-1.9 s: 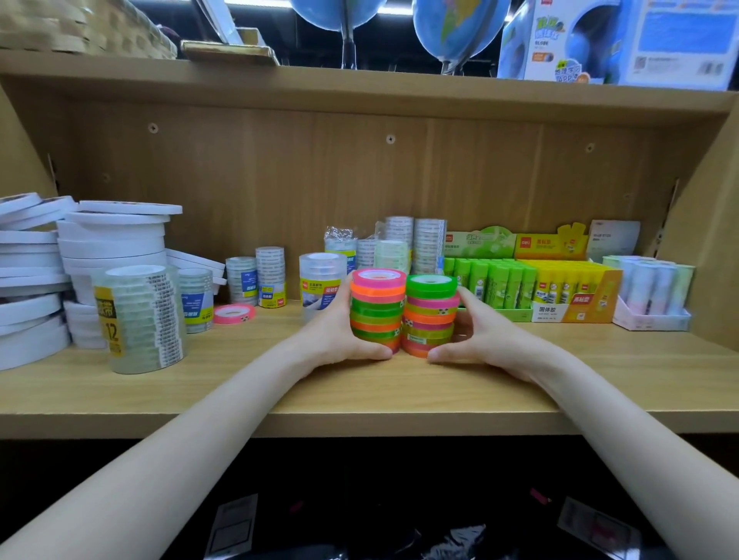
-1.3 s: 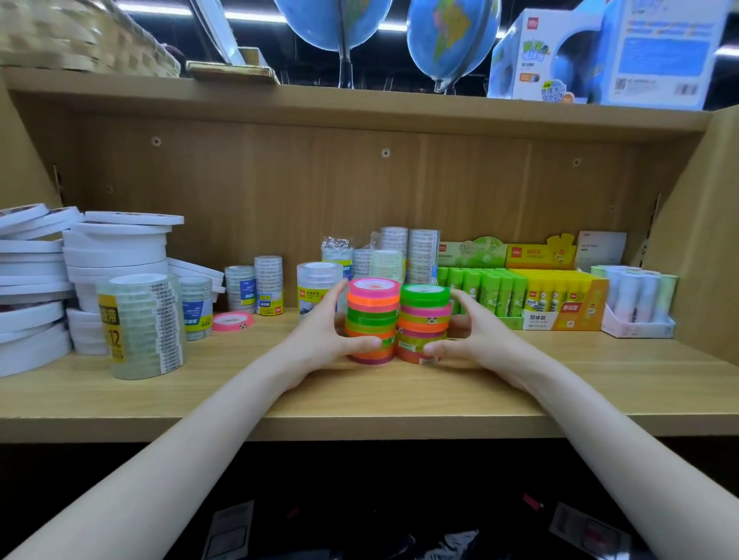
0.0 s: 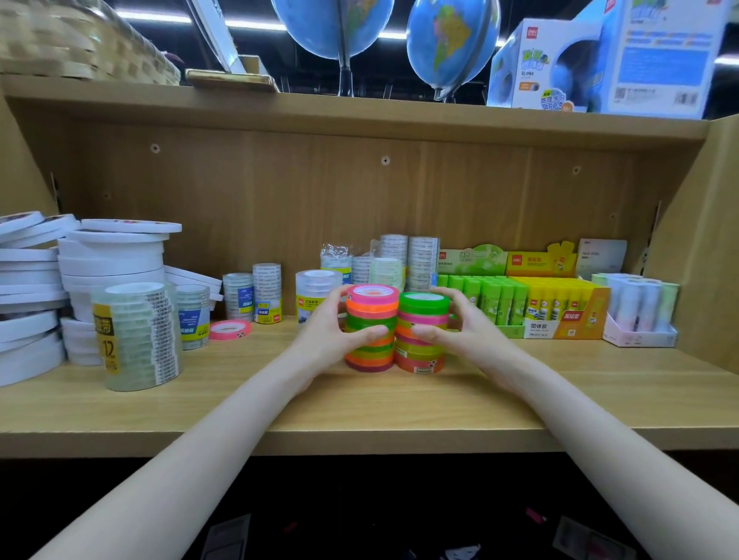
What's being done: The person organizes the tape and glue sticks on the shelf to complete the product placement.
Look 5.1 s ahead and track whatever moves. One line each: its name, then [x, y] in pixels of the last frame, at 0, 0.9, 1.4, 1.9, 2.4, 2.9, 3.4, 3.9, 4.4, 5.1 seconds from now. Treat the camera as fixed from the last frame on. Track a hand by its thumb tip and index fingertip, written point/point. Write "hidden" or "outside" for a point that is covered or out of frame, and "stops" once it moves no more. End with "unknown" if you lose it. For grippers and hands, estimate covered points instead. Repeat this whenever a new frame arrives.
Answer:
single pink tape roll: [229, 329] [229, 329] [229, 329] [229, 329] [229, 329] [229, 329] [229, 329] [215, 335] [286, 387] [420, 296]
left hand: [388, 327]/[358, 279] [381, 316]/[368, 277] [379, 332]/[365, 278] [384, 316]/[348, 262] [380, 302]/[353, 270] [382, 305]/[363, 276] [323, 314]/[325, 288] [113, 336]/[116, 295] [133, 330]/[141, 299] [362, 330]/[355, 287]
right hand: [410, 327]/[423, 285] [417, 320]/[425, 288] [422, 322]/[423, 291] [423, 310]/[430, 278] [419, 308]/[427, 289] [416, 313]/[422, 286] [428, 294]/[447, 268] [207, 350]/[214, 327] [283, 393]/[302, 387] [418, 305]/[421, 290]

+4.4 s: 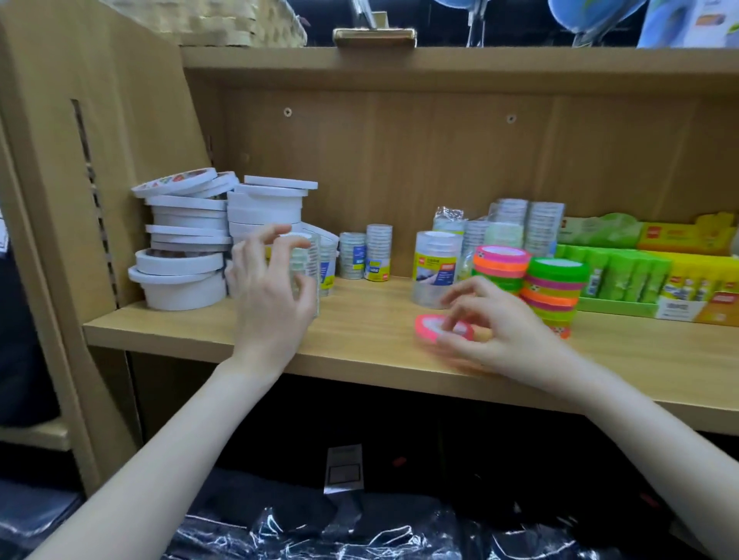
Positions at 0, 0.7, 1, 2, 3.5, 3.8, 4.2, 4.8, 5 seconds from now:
neon tape stack with pink top roll: [499, 277] [501, 286] [495, 286] [522, 284] stops
neon tape stack with green upper roll: [553, 297] [561, 298] [569, 292] [583, 275] stops
single pink tape roll: [445, 329] [568, 258] [581, 246] stops
large clear tape pack with yellow 12 label: [298, 277] [298, 277] [298, 277] [298, 277] [358, 271] [359, 270] [367, 267] stops
green-dotted clear tape stack in torn wrap: [503, 236] [503, 236] [503, 236] [503, 236] [516, 235] [515, 228] [515, 235] [507, 217] [488, 164]
left hand: [298, 271]/[303, 244] [487, 291]/[480, 249] [495, 312]/[471, 262] [375, 273]/[391, 243] [371, 268]/[362, 232] [373, 266]/[363, 230] [380, 262]/[374, 228] [381, 261]/[375, 228] [375, 264]/[369, 234]
right hand: [425, 338]/[441, 335] [551, 270]/[554, 255] [538, 292]/[565, 230] [472, 230]/[472, 203] [507, 146]/[510, 135] [502, 204]/[513, 196] [505, 230]/[516, 227] [496, 201]/[513, 197] [479, 142]/[495, 132]

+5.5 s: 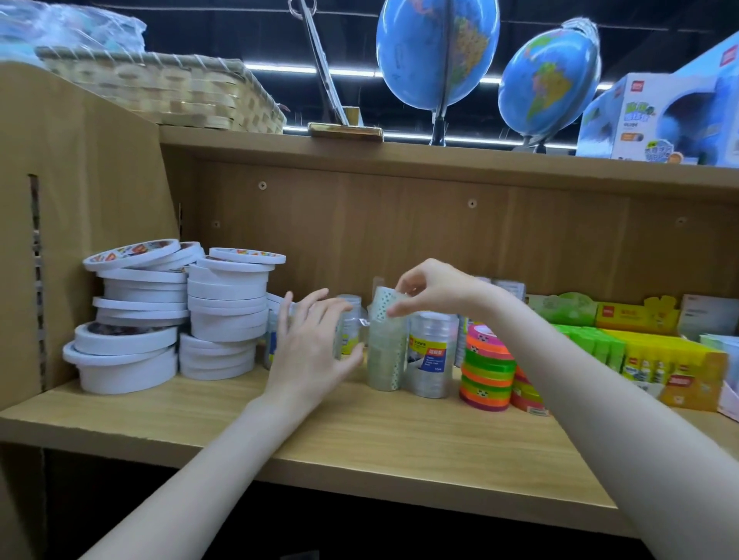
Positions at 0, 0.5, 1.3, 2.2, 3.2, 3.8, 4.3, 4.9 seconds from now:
neon tape stack with green upper roll: [529, 393] [529, 393] [529, 393] [529, 393] [529, 393] [529, 393] [529, 393] [537, 355]
single pink tape roll: [540, 337] [540, 337] [540, 337] [540, 337] [540, 337] [540, 337] [540, 337] [517, 325]
wide clear tape pack with yellow and blue label: [431, 354] [431, 354] [431, 354] [431, 354] [431, 354] [431, 354] [431, 354] [440, 339]
green-dotted clear tape stack in torn wrap: [387, 339] [389, 336] [392, 342] [387, 344] [380, 326] [384, 319] stops
left hand: [359, 342]/[346, 313] [383, 335]/[371, 327] [387, 341]/[394, 316] [329, 327]/[338, 305] [315, 353]/[323, 308] [314, 340]/[322, 293] [439, 370]/[435, 303] [443, 352]/[442, 286]
right hand: [385, 314]/[394, 309] [387, 278]/[396, 280] [394, 275]/[400, 277] [389, 322]/[385, 300] [384, 318]/[382, 285] [443, 296]/[455, 284] [491, 393]/[494, 324] [492, 382]/[498, 301]

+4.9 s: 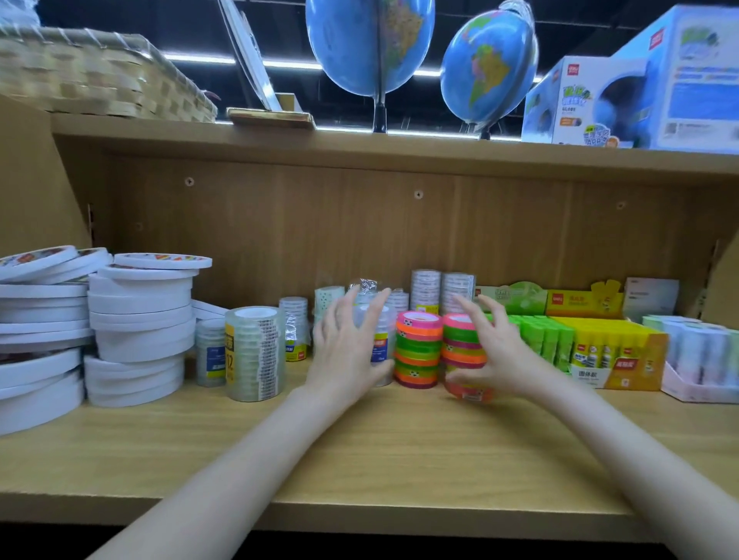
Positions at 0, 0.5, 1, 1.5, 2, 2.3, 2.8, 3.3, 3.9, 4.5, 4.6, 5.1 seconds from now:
neon tape stack with pink top roll: [418, 349] [418, 348] [419, 347] [418, 348] [420, 348] [422, 348] [422, 349] [422, 349] [423, 348] [398, 338] stops
neon tape stack with green upper roll: [466, 359] [460, 354] [459, 354] [459, 354] [458, 354] [459, 353] [459, 354] [459, 354] [460, 354] [453, 346] stops
large clear tape pack with yellow 12 label: [255, 353] [255, 353] [255, 353] [255, 353] [255, 353] [255, 353] [255, 353] [255, 353] [255, 353] [251, 355] [250, 355] [298, 346]
wide clear tape pack with yellow and blue label: [373, 344] [367, 343] [372, 346] hidden hidden hidden hidden hidden hidden [350, 352] [346, 349] [330, 347]
left hand: [391, 353]/[387, 283] [407, 355]/[418, 303] [410, 350]/[415, 303] [417, 347]/[415, 303] [419, 340]/[417, 297] [407, 364]/[419, 318] [413, 347]/[425, 307] [412, 353]/[422, 311] [415, 367]/[419, 316] [251, 369]/[242, 301] [253, 367]/[244, 297] [309, 355]/[307, 299]
right hand: [443, 381]/[447, 296] [468, 383]/[447, 309] [459, 359]/[466, 311] [462, 358]/[467, 306] [455, 357]/[480, 307] [459, 357]/[480, 330] [456, 351]/[475, 310] [458, 344]/[468, 313] [453, 356]/[464, 312] [335, 354]/[334, 302] [339, 359]/[327, 301] [347, 349]/[344, 307]

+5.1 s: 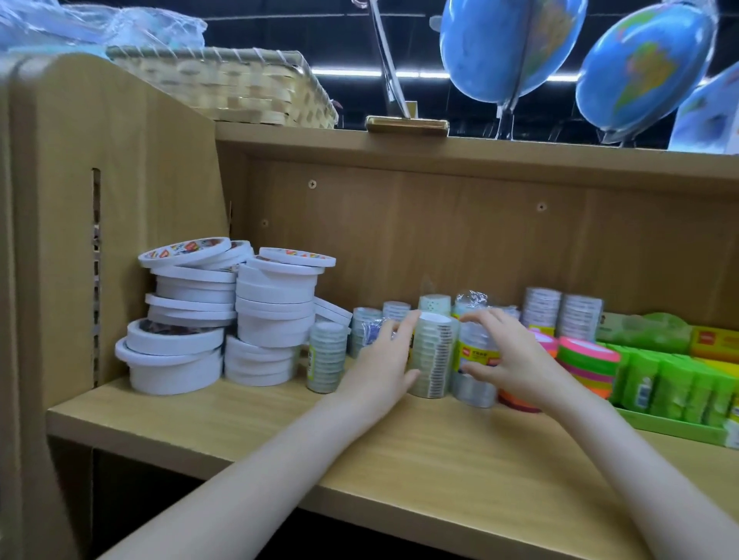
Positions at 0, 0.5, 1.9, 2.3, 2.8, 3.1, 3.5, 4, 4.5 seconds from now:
small clear tape pack with blue label: [327, 357] [330, 359] [382, 353] [372, 346] [348, 326] stops
left hand: [418, 363]/[421, 306] [315, 379]/[326, 338] [288, 330]/[306, 313] [332, 330]/[343, 299] [320, 338]/[330, 304] [329, 338]/[336, 301] [375, 363]/[388, 323] [382, 371]/[398, 330] [371, 354]/[397, 334]
right hand: [458, 362]/[456, 318] [375, 334]/[356, 301] [376, 328]/[384, 321] [372, 340]/[375, 318] [367, 313]/[360, 307] [365, 312]/[367, 298] [417, 343]/[413, 311] [430, 366]/[422, 304] [423, 364]/[427, 306]

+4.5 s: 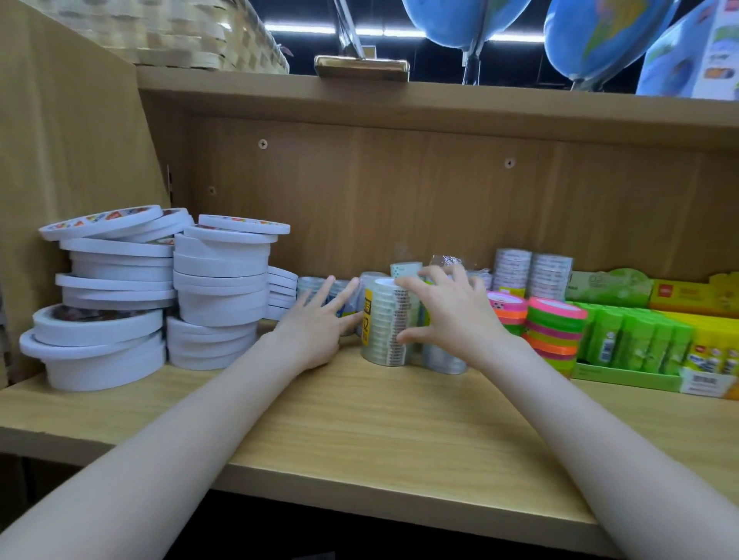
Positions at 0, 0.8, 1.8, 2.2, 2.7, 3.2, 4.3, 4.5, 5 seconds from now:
large clear tape pack with yellow 12 label: [386, 322] [398, 321] [394, 324] [401, 324] [387, 312] stops
wide clear tape pack with yellow and blue label: [446, 331] [464, 326] [460, 325] [460, 328] [458, 328] [443, 330] stops
pair of thin white tape rolls: [239, 229] [239, 229] [239, 229] [239, 229] [239, 229] [239, 229] [298, 361] [301, 362] [314, 374]
thin white tape rolls with printed core: [102, 222] [102, 222] [102, 222] [102, 222] [102, 222] [102, 222] [143, 219] [142, 216] [317, 328]
left hand: [338, 327]/[365, 305] [412, 317]/[392, 247] [426, 319]/[420, 254] [459, 327]/[437, 264] [458, 331]/[448, 275] [251, 324]/[256, 269] [166, 228]/[143, 221] [161, 225]/[156, 215] [282, 372]/[298, 364]
right hand: [392, 333]/[394, 272] [447, 339]/[458, 269] [438, 336]/[453, 253] [513, 356]/[515, 291] [509, 357]/[526, 280] [390, 303]/[389, 251] [307, 361]/[314, 355] [302, 359]/[304, 349] [386, 320]/[379, 316]

